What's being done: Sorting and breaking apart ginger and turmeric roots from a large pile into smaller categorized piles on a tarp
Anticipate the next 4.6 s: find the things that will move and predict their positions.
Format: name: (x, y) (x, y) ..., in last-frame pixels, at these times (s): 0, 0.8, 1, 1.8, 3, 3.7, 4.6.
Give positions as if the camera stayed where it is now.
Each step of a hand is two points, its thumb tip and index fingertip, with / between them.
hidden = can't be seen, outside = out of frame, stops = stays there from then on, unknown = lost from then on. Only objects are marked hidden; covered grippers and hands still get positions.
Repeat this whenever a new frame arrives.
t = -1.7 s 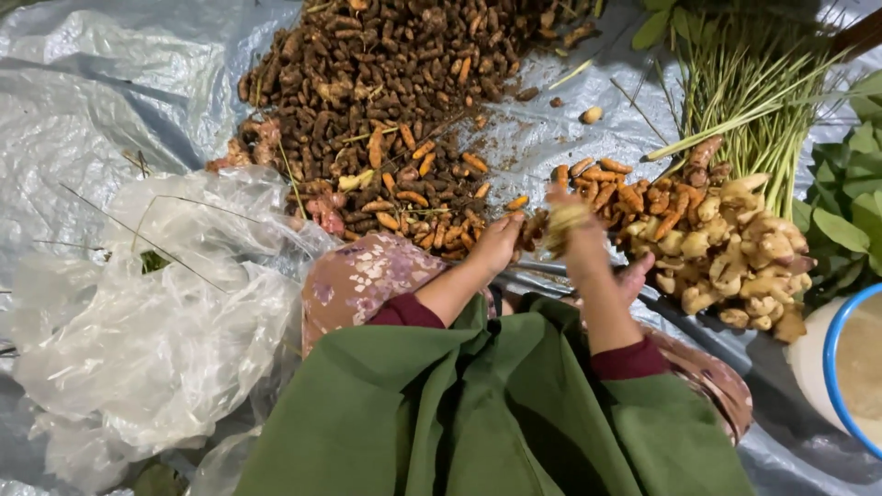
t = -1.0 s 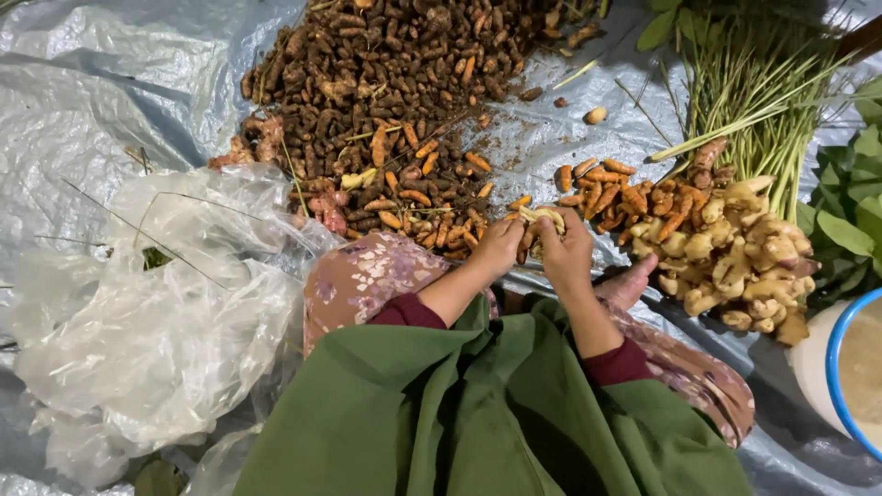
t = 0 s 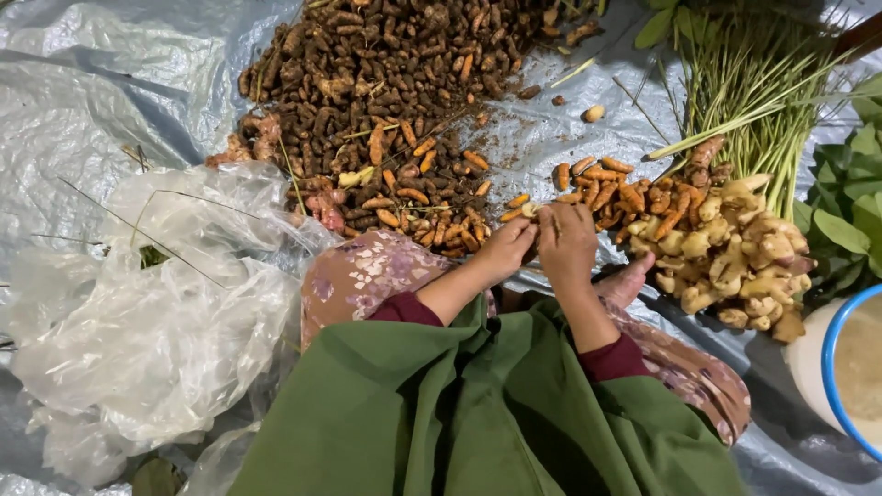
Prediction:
yellowish crumpled scrubbing rag: (531, 211) (651, 237) (650, 239) (669, 218) (528, 223) (536, 217) (560, 213)
knobbly brown turmeric root: (589, 207) (684, 208) (675, 206) hidden (669, 206) stops
slender orange-brown turmeric root: hidden hidden hidden hidden (523, 247) (519, 234) (541, 231)
left hand: (535, 229)/(544, 230) (545, 270)/(548, 262) (541, 274)/(543, 269) (430, 170)/(415, 156) (534, 235)/(542, 230) (530, 235)/(532, 236) (545, 241)/(547, 227)
right hand: (543, 207)/(543, 211) (690, 212)/(701, 217) (678, 216)/(700, 220) (687, 211)/(705, 201) (538, 224)/(540, 209) (547, 226)/(546, 207) (566, 208)/(560, 228)

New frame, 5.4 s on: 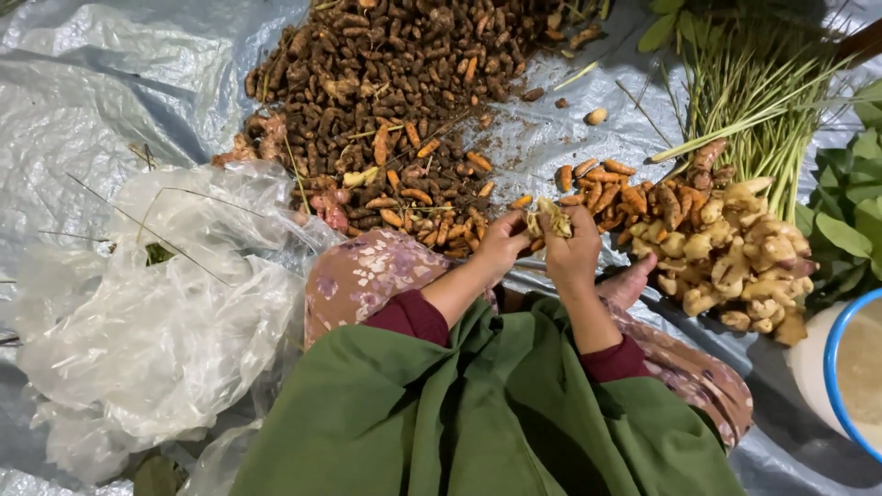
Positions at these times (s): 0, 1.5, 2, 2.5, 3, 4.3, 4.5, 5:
yellowish crumpled scrubbing rag: (551, 218) (552, 221) (624, 227) (660, 214) (670, 206) (543, 227) (558, 223) (552, 227)
slender orange-brown turmeric root: (532, 245) (528, 220) hidden hidden hidden (674, 230) stops
small orange turmeric root: (520, 220) (520, 220) (520, 220) (520, 220) (525, 217) (533, 244) (545, 240) (541, 240)
left hand: (536, 237)/(540, 224) (546, 231)/(533, 224) (548, 279)/(544, 276) (491, 221)/(486, 227) (516, 223)/(518, 208) (534, 237)/(540, 240) (536, 246)/(544, 243) (541, 249)/(545, 255)
right hand: (552, 214)/(551, 214) (556, 227)/(555, 224) (621, 230)/(639, 229) (661, 208)/(681, 194) (682, 196)/(697, 192) (536, 230)/(540, 212) (564, 220)/(555, 220) (547, 222)/(548, 220)

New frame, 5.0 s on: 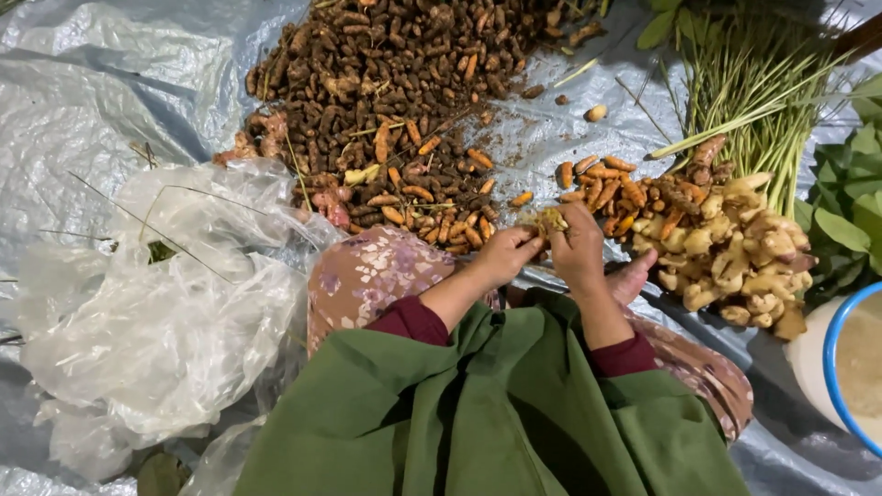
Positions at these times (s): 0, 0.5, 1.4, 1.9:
small orange turmeric root: (539, 234) (534, 240) (535, 220) (520, 223)
left hand: (539, 243)/(544, 250) (533, 236)/(542, 228) (535, 233)/(538, 216) (517, 212)/(520, 201)
right hand: (545, 216)/(546, 214) (536, 224)/(539, 213) (575, 192)/(567, 208) (559, 212)/(552, 211)

